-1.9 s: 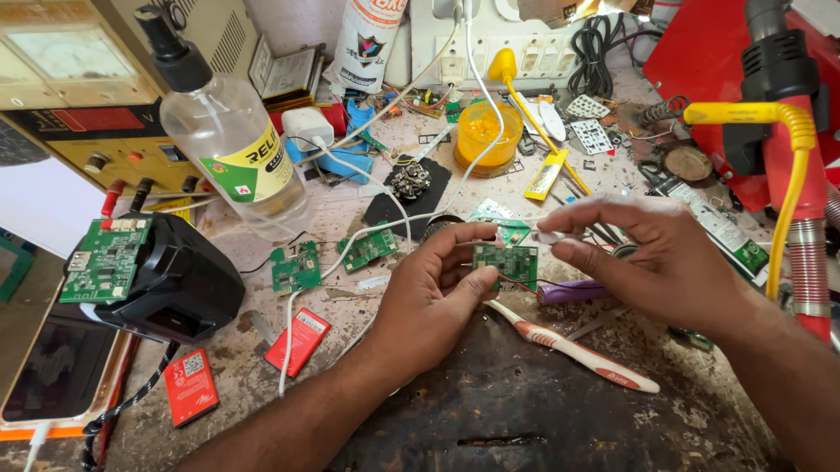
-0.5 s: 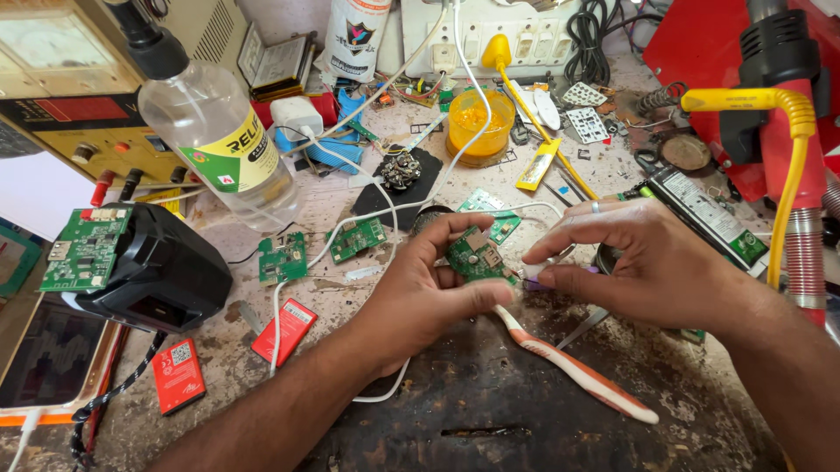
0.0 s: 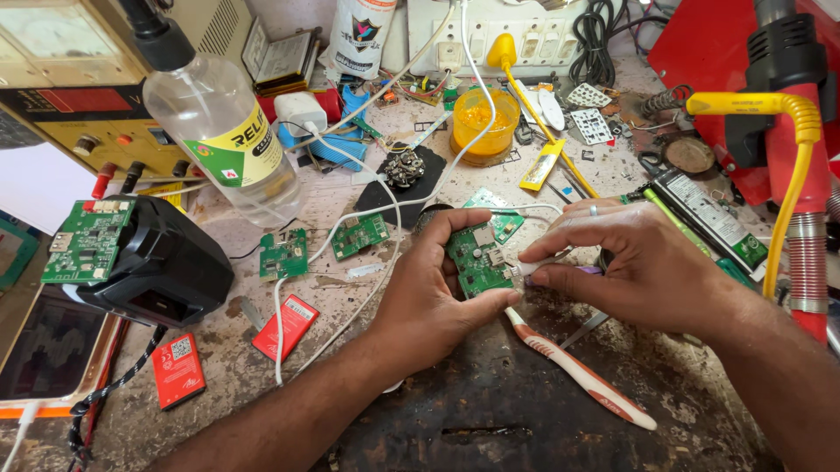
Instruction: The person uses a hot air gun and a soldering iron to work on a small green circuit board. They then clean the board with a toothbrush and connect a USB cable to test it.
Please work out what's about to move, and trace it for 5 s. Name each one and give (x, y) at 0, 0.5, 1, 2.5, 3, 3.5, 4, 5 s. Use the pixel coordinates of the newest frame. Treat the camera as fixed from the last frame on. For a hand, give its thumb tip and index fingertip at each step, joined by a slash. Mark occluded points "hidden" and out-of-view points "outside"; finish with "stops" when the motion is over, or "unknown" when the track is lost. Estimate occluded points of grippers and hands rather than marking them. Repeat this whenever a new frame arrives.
small green circuit board with red connector: (480, 260) (483, 261) (481, 250) (491, 245) (497, 230) (488, 241) (488, 239) (494, 247)
white USB cable: (528, 267) (524, 272) (516, 260) (524, 227) (537, 235) (532, 253) stops
left hand: (515, 301)/(488, 220) (519, 300)/(496, 219) (533, 299)/(484, 191) (489, 240)/(499, 222) (512, 275)/(479, 188) (501, 283)/(489, 202) (500, 277)/(490, 199) (508, 296)/(481, 214)
right hand: (537, 283)/(523, 261) (532, 287)/(525, 268) (523, 271)/(517, 256) (529, 231)/(525, 222) (546, 248)/(540, 226) (538, 272)/(529, 246) (536, 271)/(533, 254) (536, 272)/(535, 251)

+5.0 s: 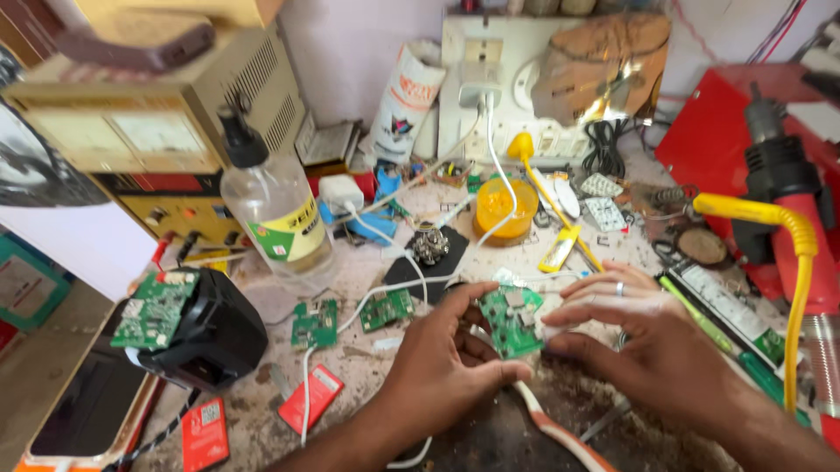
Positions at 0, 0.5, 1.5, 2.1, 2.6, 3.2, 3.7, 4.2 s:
small green circuit board with red connector: (513, 321) (510, 314) (521, 315) (512, 306) (523, 311) (511, 334) (512, 342) (503, 340)
white USB cable: (551, 330) (555, 332) (558, 326) (552, 316) (552, 301) (542, 311) (543, 318) (539, 325)
left hand: (528, 373)/(500, 288) (519, 355)/(504, 280) (524, 368)/(510, 283) (514, 354)/(506, 272) (512, 320)/(520, 285) (508, 323)/(526, 315) (513, 334)/(522, 322) (521, 342)/(521, 338)
right hand: (556, 350)/(554, 328) (557, 351)/(550, 310) (474, 73)/(467, 89) (550, 332)/(551, 300) (563, 314)/(557, 293) (551, 321)/(546, 302) (551, 330)/(547, 309) (550, 341)/(546, 319)

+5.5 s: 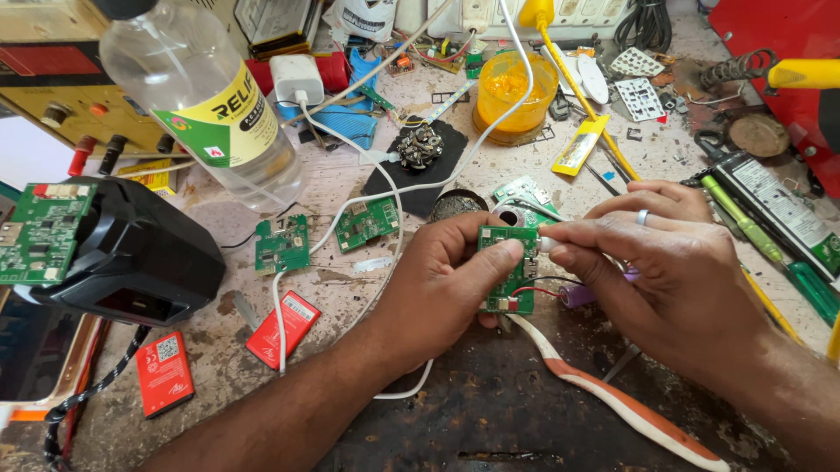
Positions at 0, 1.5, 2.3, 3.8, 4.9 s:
small green circuit board with red connector: (508, 269) (509, 301) (514, 295) (520, 286) (522, 285)
white USB cable: (549, 244) (545, 265) (549, 264) (562, 259) (565, 261)
left hand: (514, 248)/(526, 252) (518, 274)/(519, 284) (537, 287)/(530, 281) (556, 350)/(541, 244) (552, 347)/(546, 247)
right hand: (562, 258)/(553, 235) (559, 283)/(543, 252) (567, 277)/(558, 254) (571, 284)/(566, 255) (571, 284)/(567, 254)

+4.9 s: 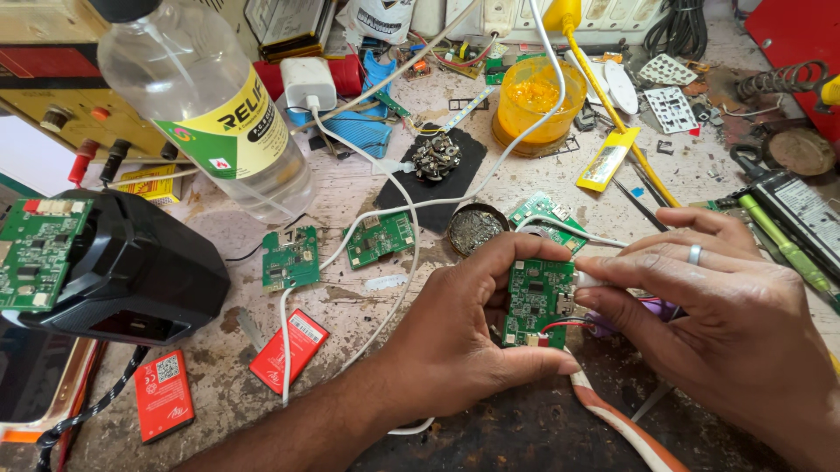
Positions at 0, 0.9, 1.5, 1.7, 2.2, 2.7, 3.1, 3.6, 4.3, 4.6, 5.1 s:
small green circuit board with red connector: (539, 303) (539, 303) (539, 300) (540, 293) (545, 285) (522, 284) (519, 286) (510, 263) (496, 277) (498, 306) (488, 294)
white USB cable: (587, 279) (587, 279) (588, 277) (587, 273) (590, 268) (623, 271) (641, 269) stops
white and orange toothbrush: (629, 430) (629, 430) (629, 430) (629, 430) (629, 430) (629, 430) (629, 430) (629, 430) (562, 346) (667, 360) (669, 341)
purple cylindrical battery with wires: (633, 313) (633, 313) (633, 313) (633, 313) (633, 313) (633, 313) (633, 313) (638, 304) (646, 292) (648, 288) (648, 283)
left hand: (571, 370)/(565, 263) (572, 373)/(563, 264) (572, 366)/(562, 258) (575, 363)/(569, 254) (579, 350)/(571, 246) (546, 349)/(548, 243) (547, 337)/(551, 236) (537, 319)/(522, 225) (493, 334)/(521, 237) (480, 360)/(533, 264) (457, 352)/(481, 249)
right hand: (591, 302)/(588, 271) (594, 304)/(585, 269) (589, 293)/(595, 257) (590, 293)/(593, 258) (594, 277)/(599, 246) (595, 281)/(614, 228) (558, 322)/(561, 286) (558, 312)/(559, 300) (544, 380)/(527, 340) (599, 313)/(586, 278) (552, 278)/(549, 273)

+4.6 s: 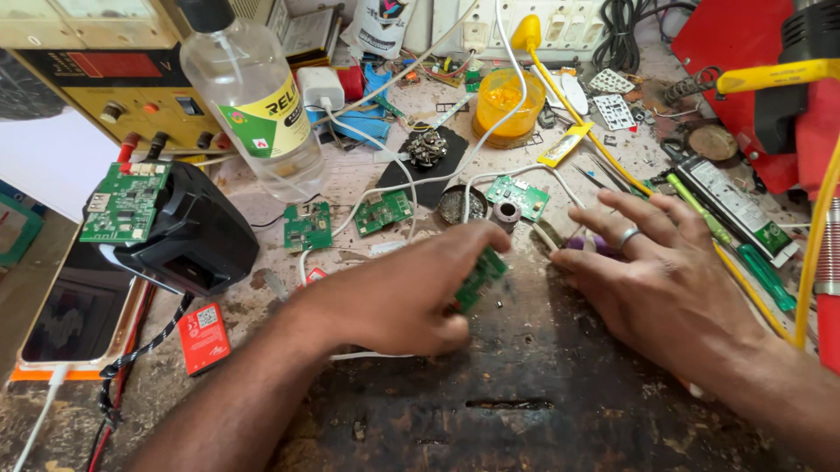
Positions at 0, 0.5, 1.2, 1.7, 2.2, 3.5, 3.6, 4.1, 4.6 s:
small green circuit board with red connector: (480, 277) (469, 269) (528, 319) (532, 293) stops
green circuit board with USB port: (383, 211) (383, 211) (383, 211) (396, 212) hidden (526, 270) (529, 261) (536, 250) (534, 248)
white and orange toothbrush: (617, 308) (619, 296) (622, 280) (608, 267) (611, 285) (571, 242) stops
purple cylindrical battery with wires: (597, 245) (597, 238) (597, 226) stops
left hand: (467, 323)/(509, 241) (446, 318)/(465, 232) (508, 354)/(547, 272) (402, 248)/(393, 210) (364, 173)/(357, 171) (495, 273)/(517, 253) (504, 274)/(520, 233) (498, 266)/(517, 225) (492, 260)/(515, 225)
right hand: (567, 284)/(554, 254) (526, 257)/(524, 253) (585, 296)/(588, 276) (564, 255)/(571, 243) (571, 293)/(575, 268) (561, 316)/(550, 239) (570, 304)/(560, 236) (573, 303)/(571, 225) (578, 293)/(569, 226)

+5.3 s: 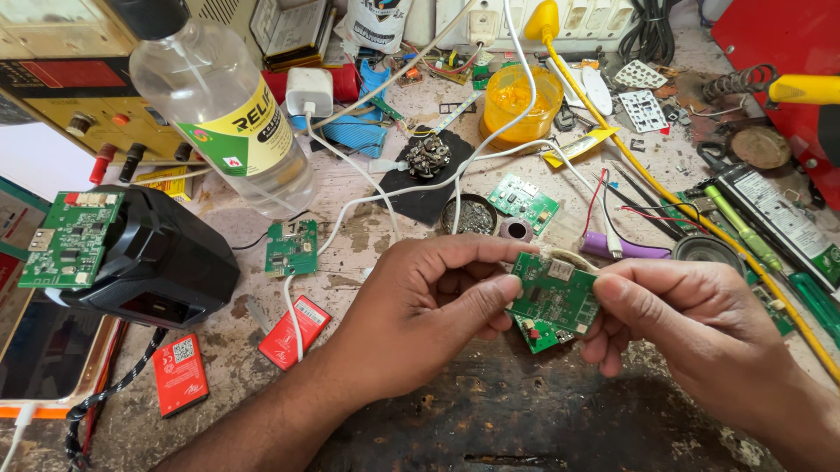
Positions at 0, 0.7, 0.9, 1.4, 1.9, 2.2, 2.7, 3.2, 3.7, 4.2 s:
small green circuit board with red connector: (542, 333) (542, 333) (542, 333) (542, 333) (542, 333) (542, 333) (542, 333) (542, 333) (564, 317) (507, 319)
green circuit board with USB port: (556, 292) (550, 312) (552, 315) (545, 321) (533, 315) (478, 368) (456, 303) (462, 349) (473, 366) (485, 384)
yellow soldering iron: (805, 89) (805, 89) (805, 89) (805, 89) (805, 89) (805, 89) (805, 89) (805, 89) outside (786, 218)
left hand: (513, 288)/(537, 260) (517, 296)/(525, 273) (518, 296)/(526, 278) (515, 289)/(521, 285) (501, 291)/(528, 270) (467, 331)/(483, 317) (484, 318)/(478, 286) (449, 410)/(483, 314) (554, 348)/(546, 285) (543, 375)/(510, 268)
right hand: (615, 292)/(589, 308) (602, 316)/(586, 318) (601, 319)/(585, 321) (599, 321)/(586, 323) (613, 298)/(581, 302) (615, 283)/(602, 259) (703, 195)/(768, 128) (803, 117)/outside (831, 35)/outside (743, 169)/(767, 150)

